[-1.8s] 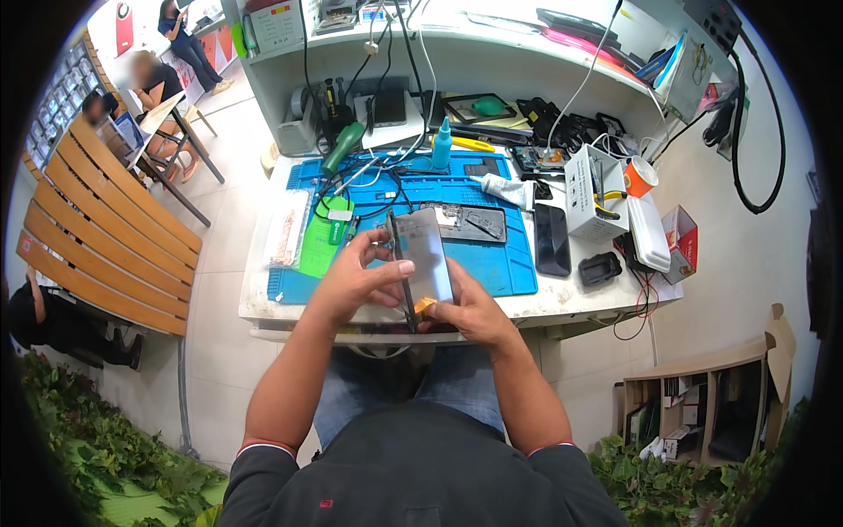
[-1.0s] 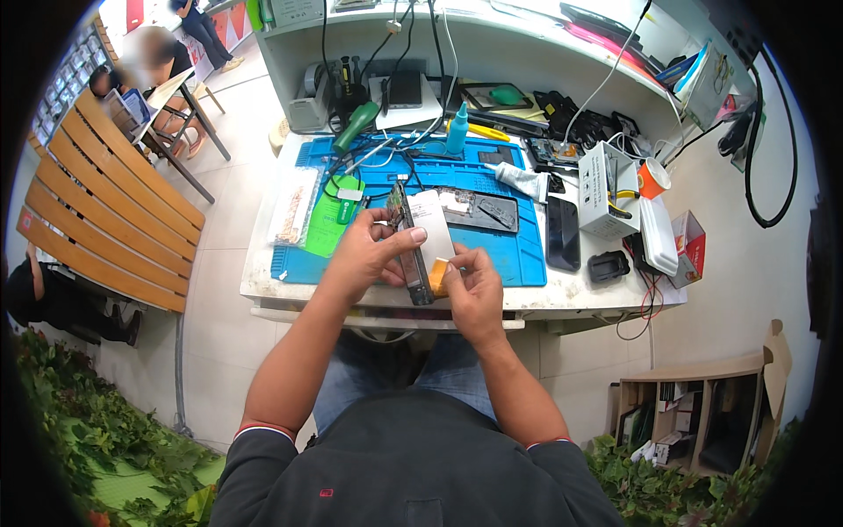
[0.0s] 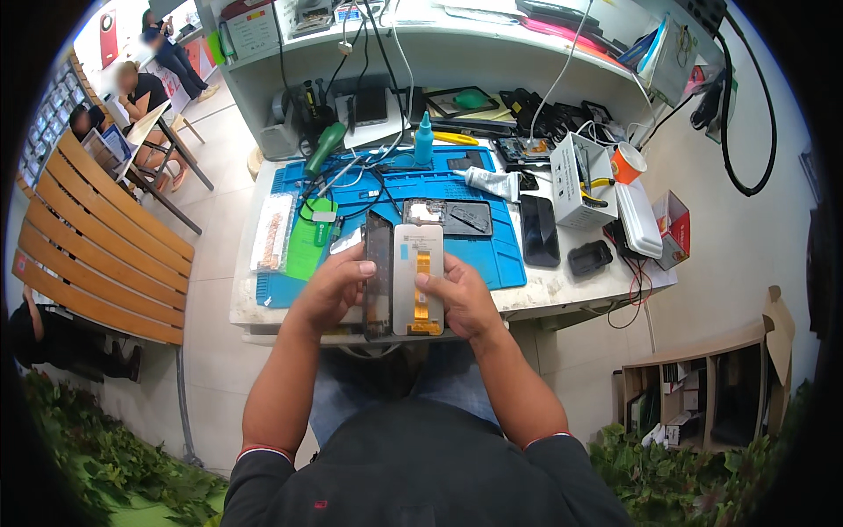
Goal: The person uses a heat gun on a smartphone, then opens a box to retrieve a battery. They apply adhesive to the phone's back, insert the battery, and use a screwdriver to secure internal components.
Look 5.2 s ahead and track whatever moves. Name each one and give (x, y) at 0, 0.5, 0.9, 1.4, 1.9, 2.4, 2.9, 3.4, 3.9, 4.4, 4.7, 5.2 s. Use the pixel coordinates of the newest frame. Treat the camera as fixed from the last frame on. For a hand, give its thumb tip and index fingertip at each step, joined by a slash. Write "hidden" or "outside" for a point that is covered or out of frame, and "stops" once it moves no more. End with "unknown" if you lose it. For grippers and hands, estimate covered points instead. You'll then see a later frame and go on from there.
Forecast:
black phone frame with metal plate: (378, 277) (388, 280) (377, 284) (375, 283) (357, 260) (354, 261) (364, 268) (382, 262) (396, 257) (402, 262) (404, 269) (407, 269)
phone display panel with orange flex cable: (419, 279) (429, 282) (427, 284) (426, 282) (446, 263) (471, 252) (479, 142) (476, 158) stops
left hand: (371, 265)/(391, 241) (381, 273)/(399, 251) (372, 269)/(385, 267) (365, 263)/(382, 262) (345, 245)/(369, 240) (342, 246)/(369, 237) (355, 254)/(374, 238) (367, 257)/(384, 229) (382, 258)/(390, 225) (388, 262)/(396, 230) (372, 259)/(383, 254) (365, 270)/(368, 258)
right hand: (417, 277)/(408, 255) (430, 273)/(419, 260) (427, 274)/(420, 257) (427, 271)/(419, 254) (449, 251)/(448, 239) (476, 243)/(477, 227) (492, 135)/(478, 119) (487, 141)/(484, 126) (420, 280)/(419, 261) (428, 268)/(425, 269) (434, 265)/(434, 265) (425, 304)/(435, 253)

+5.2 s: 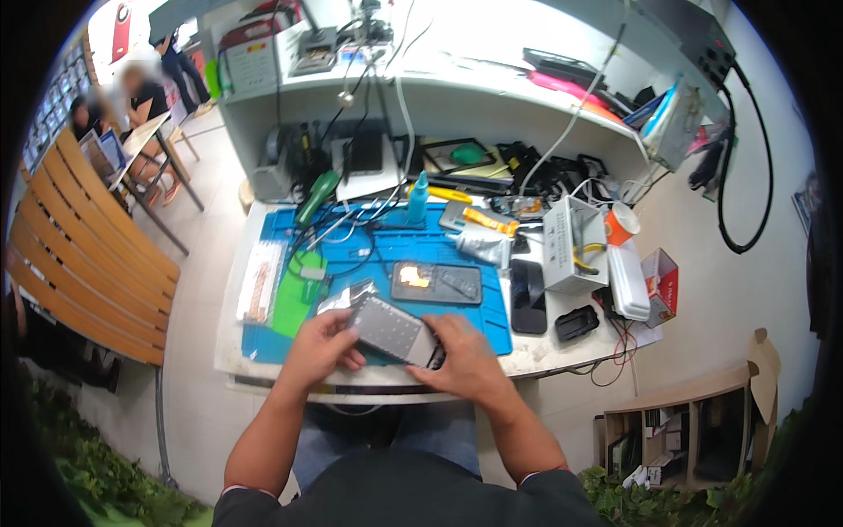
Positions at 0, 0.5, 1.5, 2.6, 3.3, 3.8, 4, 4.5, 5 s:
white desk drawer: (362, 397) (362, 397) (362, 397) (355, 399) (355, 422) (357, 409) (355, 397) stops
green rotary tool with thin metal rod: (317, 198) (317, 198) (317, 198) (317, 198) (317, 198) (317, 198) (317, 198) (329, 184) (250, 259)
left hand: (355, 330)/(357, 315) (353, 339)/(355, 326) (337, 429)/(351, 421) (295, 413)/(298, 398) (273, 420)/(273, 413) (288, 436)/(273, 421) (292, 334)/(269, 334) (326, 200)/(319, 191) (234, 278)/(247, 261)
right hand: (412, 367)/(425, 317) (426, 365)/(426, 310) (404, 513)/(439, 497) (440, 416)/(427, 401) (440, 465)/(438, 455) (439, 438)/(438, 439) (430, 394)/(439, 396) (446, 362)/(452, 348) (438, 340)/(444, 324)

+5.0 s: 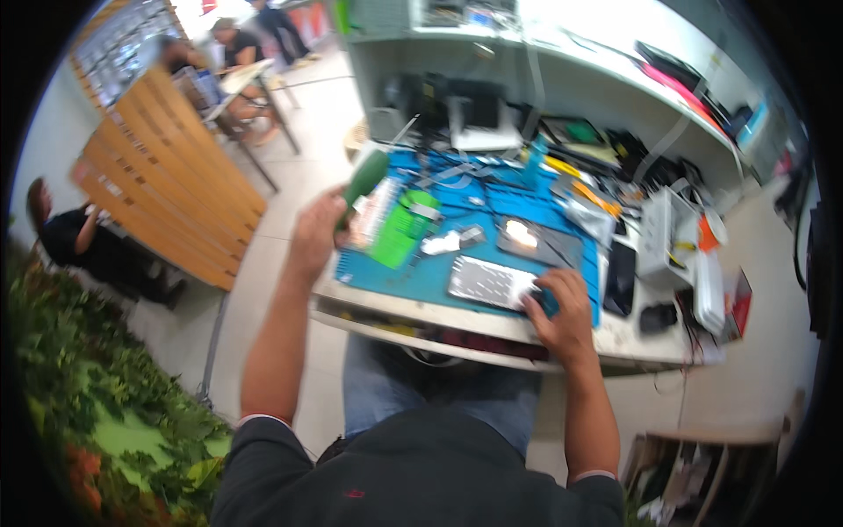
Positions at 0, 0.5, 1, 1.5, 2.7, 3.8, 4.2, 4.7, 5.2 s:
green rotary tool with thin metal rod: (360, 186) (363, 266) (357, 278) (374, 290) (434, 394) (432, 394) (433, 392) (428, 383) (422, 393)
left hand: (340, 201)/(355, 189) (369, 271)/(385, 257) (352, 267)/(382, 266) (385, 283)/(393, 262) (448, 366)/(465, 384) (449, 367)/(464, 386) (452, 364)/(465, 386) (450, 355)/(459, 377) (442, 363)/(455, 385)
right hand: (530, 300)/(539, 285) (531, 298)/(542, 285) (531, 297)/(544, 284) (526, 310)/(544, 271) (517, 333)/(541, 267) (520, 334)/(547, 274) (527, 330)/(550, 265) (524, 332)/(546, 266) (516, 335)/(542, 276)

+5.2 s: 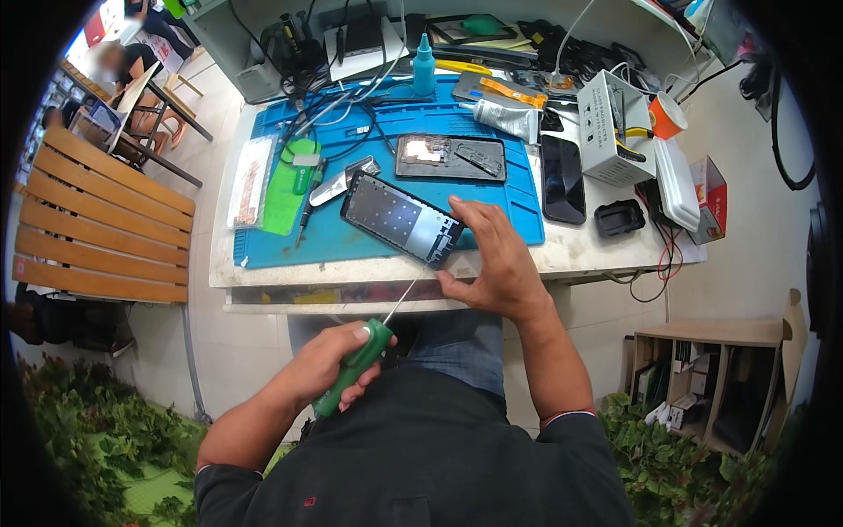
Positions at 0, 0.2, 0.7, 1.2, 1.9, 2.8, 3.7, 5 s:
black phone frame with metal plate: (402, 219) (402, 219) (404, 217) (404, 216) (403, 233) (393, 242) stops
green rotary tool with thin metal rod: (353, 366) (354, 367) (358, 367) (352, 364) (354, 346) (341, 348) (308, 356) (325, 386)
left hand: (364, 327)/(391, 345) (364, 328)/(392, 346) (366, 328)/(395, 346) (354, 324)/(387, 339) (345, 305)/(381, 314) (362, 354)/(369, 324) (328, 381)/(345, 345) (341, 408)/(362, 375)
right hand: (446, 272)/(452, 198) (446, 273)/(452, 203) (447, 271)/(452, 211) (445, 271)/(452, 215) (419, 294)/(442, 255) (419, 326)/(425, 295) (477, 376)/(495, 376) (432, 412)/(445, 407)

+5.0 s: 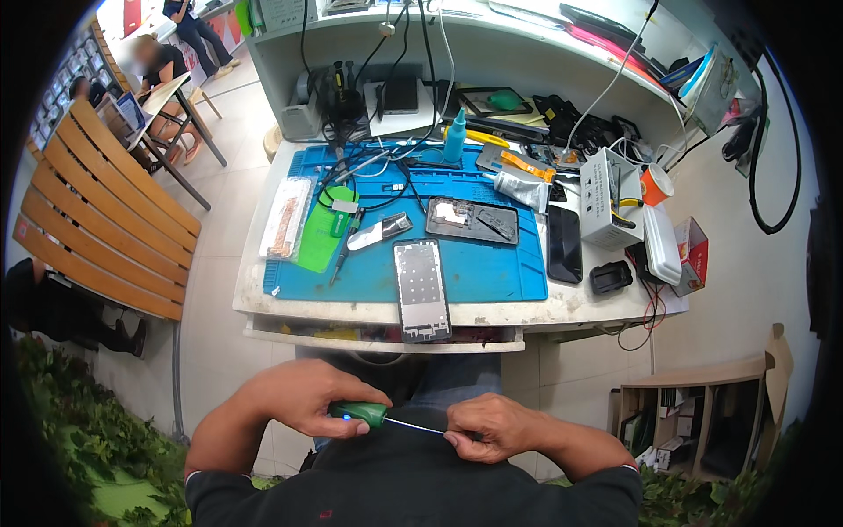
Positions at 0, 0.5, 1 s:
green rotary tool with thin metal rod: (349, 414) (351, 332) (351, 330)
left hand: (366, 434)/(384, 406) (383, 350)/(373, 320) (381, 329)/(380, 297)
right hand: (447, 440)/(460, 436) (466, 333)/(459, 304) (445, 300)/(432, 289)

